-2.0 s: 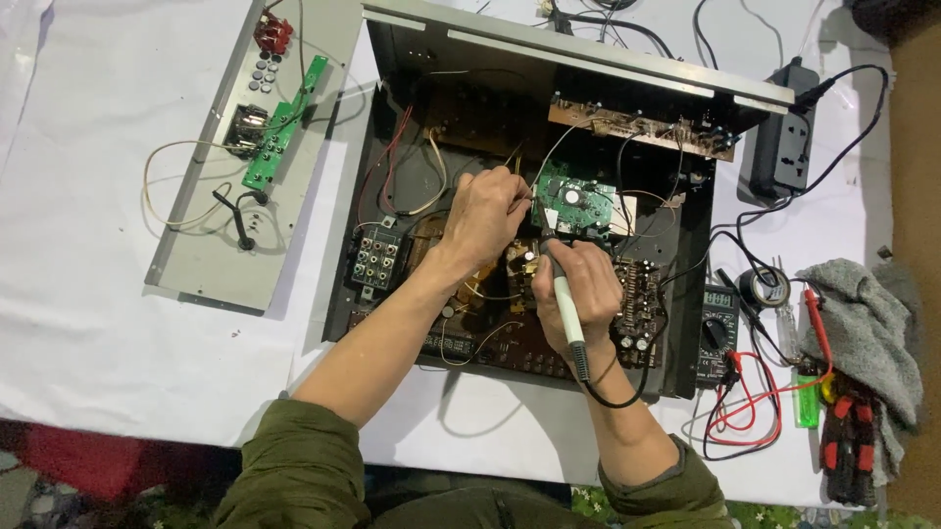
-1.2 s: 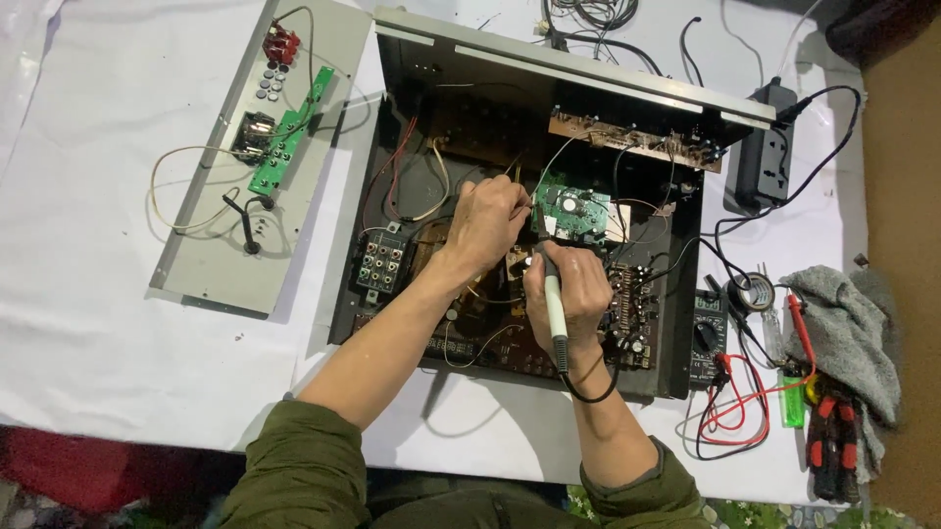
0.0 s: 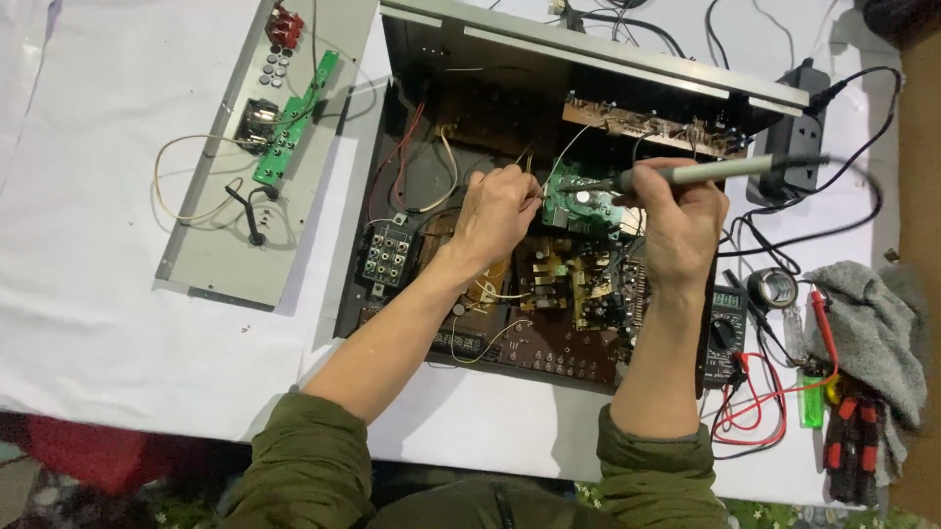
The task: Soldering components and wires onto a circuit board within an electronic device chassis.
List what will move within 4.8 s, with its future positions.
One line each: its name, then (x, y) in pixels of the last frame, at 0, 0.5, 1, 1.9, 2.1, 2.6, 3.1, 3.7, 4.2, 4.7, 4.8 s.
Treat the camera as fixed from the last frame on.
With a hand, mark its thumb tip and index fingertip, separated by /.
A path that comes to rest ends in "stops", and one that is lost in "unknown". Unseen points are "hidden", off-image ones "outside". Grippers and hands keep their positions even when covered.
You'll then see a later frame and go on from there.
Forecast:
right hand: (628, 167)/(630, 164) (637, 156)/(634, 167) (650, 152)/(638, 164) (649, 153)/(637, 168) (649, 153)/(635, 167) (645, 153)/(633, 169) (646, 155)/(635, 169) (650, 157)/(638, 168) (644, 156)/(633, 171) stops

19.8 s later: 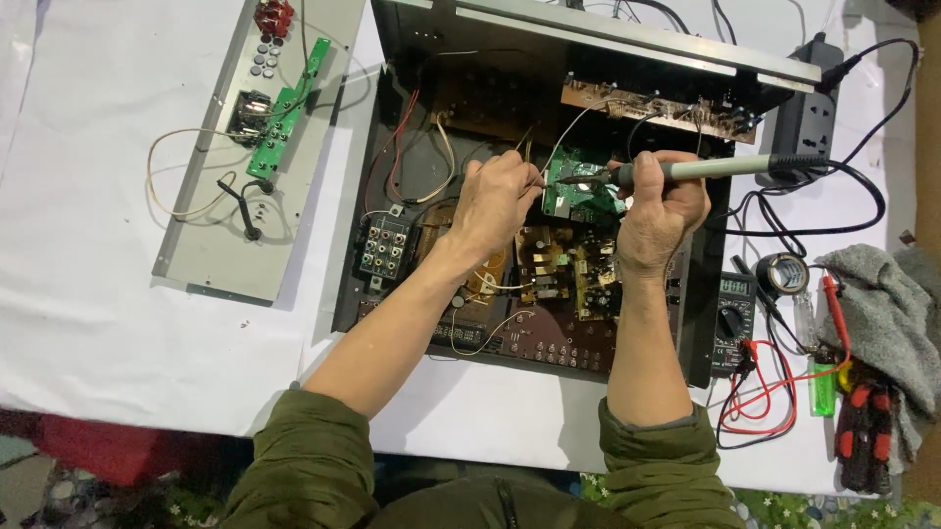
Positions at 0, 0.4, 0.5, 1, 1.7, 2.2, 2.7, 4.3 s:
white and grey soldering iron: (692, 169) (691, 166) (691, 167) (748, 188) (841, 247) (849, 213) (860, 240) (860, 240)
left hand: (541, 193)/(535, 190) (541, 193)/(535, 190) (540, 192)/(536, 190) (536, 193)/(536, 184) outside unknown
right hand: (645, 149)/(634, 163) (644, 148)/(633, 164) (645, 147)/(635, 164) (698, 167)/(687, 178) (856, 237)/(836, 232) (857, 224)/(828, 214) (835, 219)/(817, 213) (797, 243)/(791, 234)

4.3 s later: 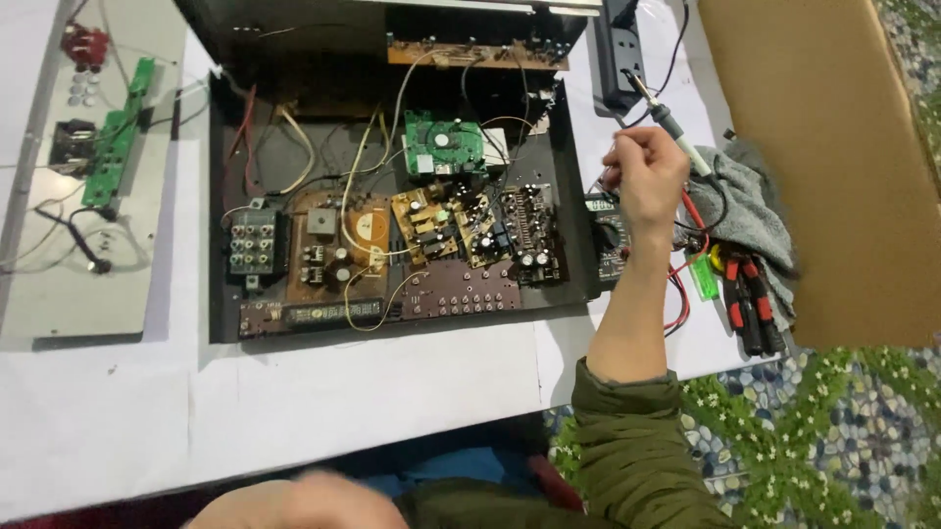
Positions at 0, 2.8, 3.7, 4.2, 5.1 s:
right hand: (622, 142)/(616, 137) (659, 195)/(661, 190) (528, 153)/(531, 149) (347, 134)/(343, 111) (355, 141)/(343, 121)

